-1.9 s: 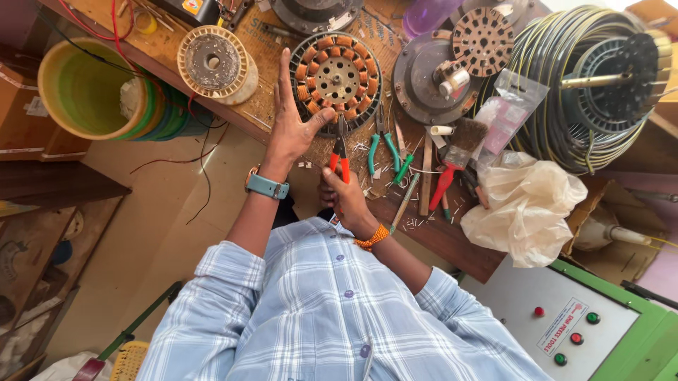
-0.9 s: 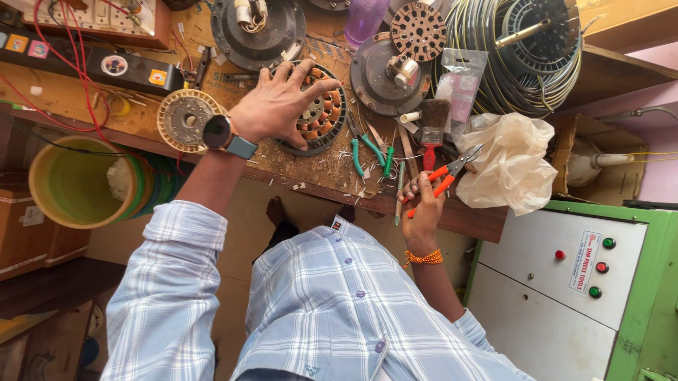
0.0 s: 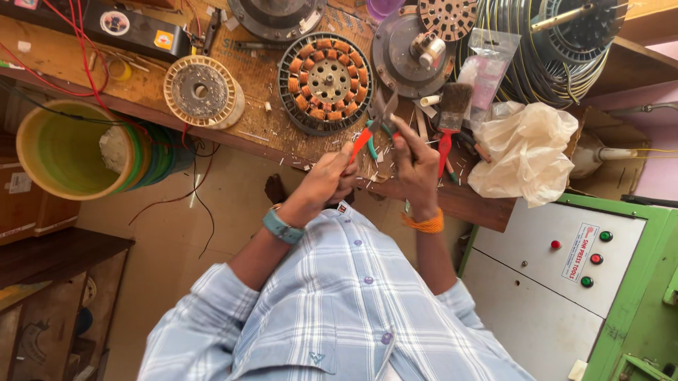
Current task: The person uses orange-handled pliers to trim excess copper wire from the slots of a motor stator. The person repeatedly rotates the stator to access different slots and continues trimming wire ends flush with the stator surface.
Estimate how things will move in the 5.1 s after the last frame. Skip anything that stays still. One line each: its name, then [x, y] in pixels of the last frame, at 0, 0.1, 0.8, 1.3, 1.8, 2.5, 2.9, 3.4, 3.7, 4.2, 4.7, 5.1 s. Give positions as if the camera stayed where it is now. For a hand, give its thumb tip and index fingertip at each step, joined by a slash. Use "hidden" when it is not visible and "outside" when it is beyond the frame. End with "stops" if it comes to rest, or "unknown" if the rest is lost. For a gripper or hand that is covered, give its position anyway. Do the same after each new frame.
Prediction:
orange-handled pliers: [369, 130] [364, 140] [339, 156] [331, 154] [338, 156] [338, 151] [337, 144] [341, 144] [342, 144] [353, 143] [348, 145] [355, 144]
copper-wound motor stator: [326, 80] [326, 80] [325, 82] [325, 81] [324, 82] [327, 80] [329, 79] [332, 77] [333, 77] [333, 77] [335, 75] [342, 74]
left hand: [350, 145]/[348, 174] [342, 151]/[342, 181] [323, 106]/[314, 62] [324, 123]/[339, 43] [319, 124]/[348, 58] [323, 129]/[345, 54] [320, 130]/[344, 51] [329, 128]/[346, 49] [305, 148]/[283, 129] [333, 201]/[334, 200] [339, 104]/[290, 83] [346, 97]/[278, 71]
right hand: [391, 139]/[391, 116] [389, 148]/[388, 128] [361, 161]/[351, 150] [351, 160]/[341, 147] [358, 160]/[347, 148] [355, 157]/[349, 142] [360, 148]/[354, 134] [362, 155]/[348, 144] [371, 154]/[357, 144] [368, 152]/[331, 163] [356, 148]/[321, 161] [352, 156]/[334, 166]

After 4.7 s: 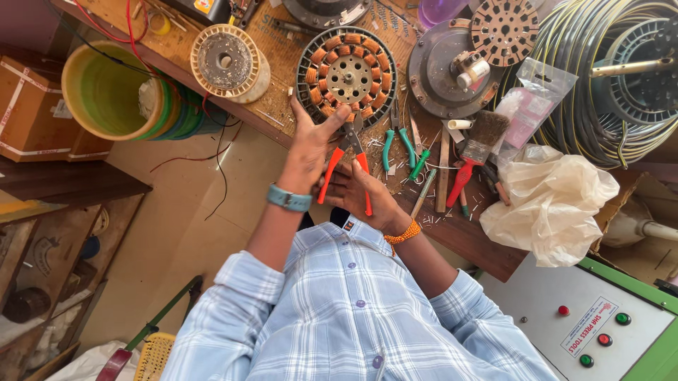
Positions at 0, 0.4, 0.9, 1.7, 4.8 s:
orange-handled pliers: [349, 152] [353, 154] [405, 175] [481, 207] hidden
copper-wound motor stator: [347, 77] [352, 78] [345, 68] [331, 75] [323, 63]
left hand: [346, 109]/[306, 75] [354, 103]/[292, 60] [345, 91]/[301, 42] [332, 123]/[382, 43] unknown
right hand: [355, 158]/[318, 162] [346, 166]/[326, 171] [386, 163]/[387, 163] [464, 191]/[459, 188] outside

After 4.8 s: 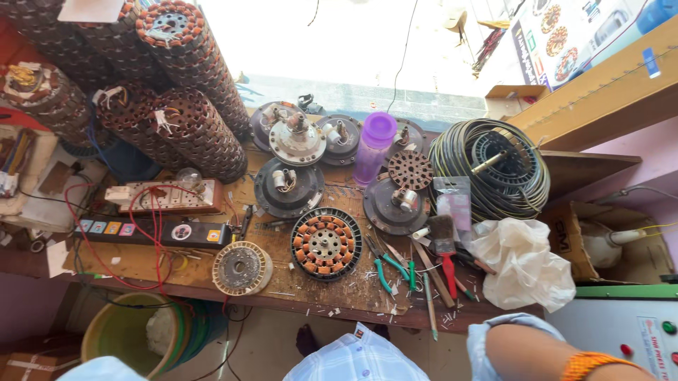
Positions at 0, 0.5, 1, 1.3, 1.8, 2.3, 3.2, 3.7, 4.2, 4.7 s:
orange-handled pliers: hidden hidden [568, 320] [431, 308] [398, 279] [381, 288] [385, 299] [366, 305] stops

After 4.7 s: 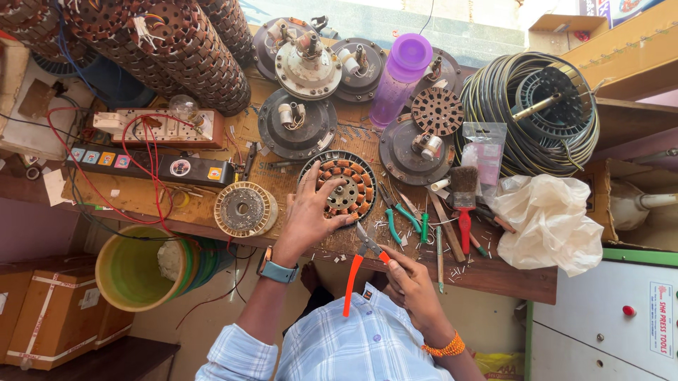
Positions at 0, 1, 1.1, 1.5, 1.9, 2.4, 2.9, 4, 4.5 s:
orange-handled pliers: [369, 254] [365, 242] [364, 244] [369, 240] [364, 240] [366, 233] [373, 232] [370, 235] [374, 239]
left hand: [351, 223]/[342, 182] [349, 223]/[341, 183] [349, 223]/[341, 184] [349, 222]/[341, 183] [349, 223]/[342, 182] [347, 216]/[334, 176] [371, 287]/[372, 293] [355, 197]/[296, 189] [356, 196]/[296, 186]
right hand: [390, 264]/[378, 250] [380, 247]/[380, 226] [377, 245]/[373, 231] [396, 241]/[383, 241] [382, 245]/[376, 236] [388, 236]/[377, 231] [390, 235]/[378, 227] [372, 255]/[355, 257] [364, 254]/[366, 254]

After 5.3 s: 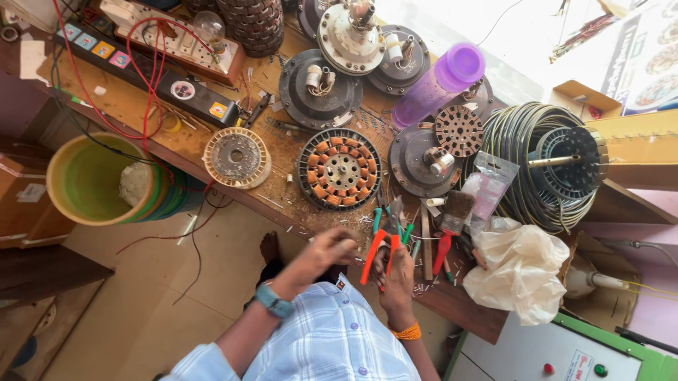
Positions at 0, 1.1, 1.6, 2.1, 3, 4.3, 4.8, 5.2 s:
orange-handled pliers: [389, 235] [343, 236] [335, 238] [337, 239] [345, 234] [355, 230] stops
left hand: [351, 238]/[357, 236] [330, 224]/[358, 158] [309, 216]/[369, 170] [330, 216]/[368, 159] [328, 215]/[372, 158] [330, 262]/[317, 266] [352, 182]/[293, 148] [348, 181]/[291, 146]
right hand: [405, 247]/[379, 241] [361, 253]/[357, 239] [355, 251]/[347, 239] [358, 252]/[346, 242] [366, 240]/[350, 234] [360, 239]/[335, 253] [350, 239]/[333, 254] [342, 239]/[347, 248]

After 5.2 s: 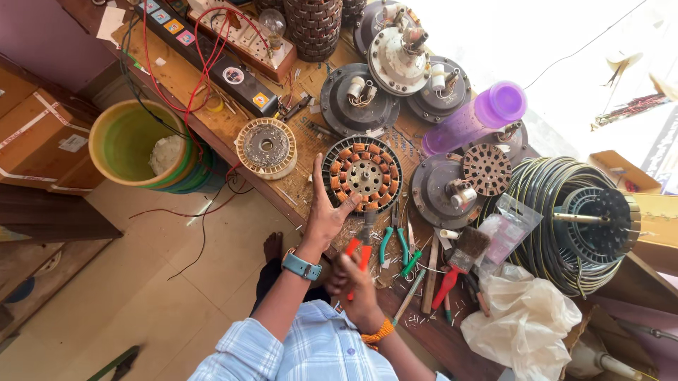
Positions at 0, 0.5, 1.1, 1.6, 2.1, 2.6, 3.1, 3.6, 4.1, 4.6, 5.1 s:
orange-handled pliers: [361, 243] [452, 274] [402, 284] [393, 262] [352, 259] [332, 247] [324, 241] [332, 243] [332, 239] [336, 237] [337, 235]
left hand: [366, 193]/[318, 147] [368, 225]/[383, 149] [364, 241]/[380, 203] [379, 261]/[389, 279] [335, 240]/[334, 250] [326, 180]/[326, 159] [334, 208]/[368, 163] [332, 206]/[368, 173] [334, 206]/[367, 175] [333, 203]/[369, 174] [328, 203]/[333, 174]
right hand: [347, 249]/[349, 259] [426, 275]/[424, 279] [407, 290]/[385, 287] [403, 274]/[399, 265] [368, 277]/[361, 267] [349, 264]/[335, 261] [338, 248]/[338, 239] [346, 254]/[333, 250] [335, 245]/[339, 238] [347, 249]/[335, 244] [352, 249]/[336, 238]

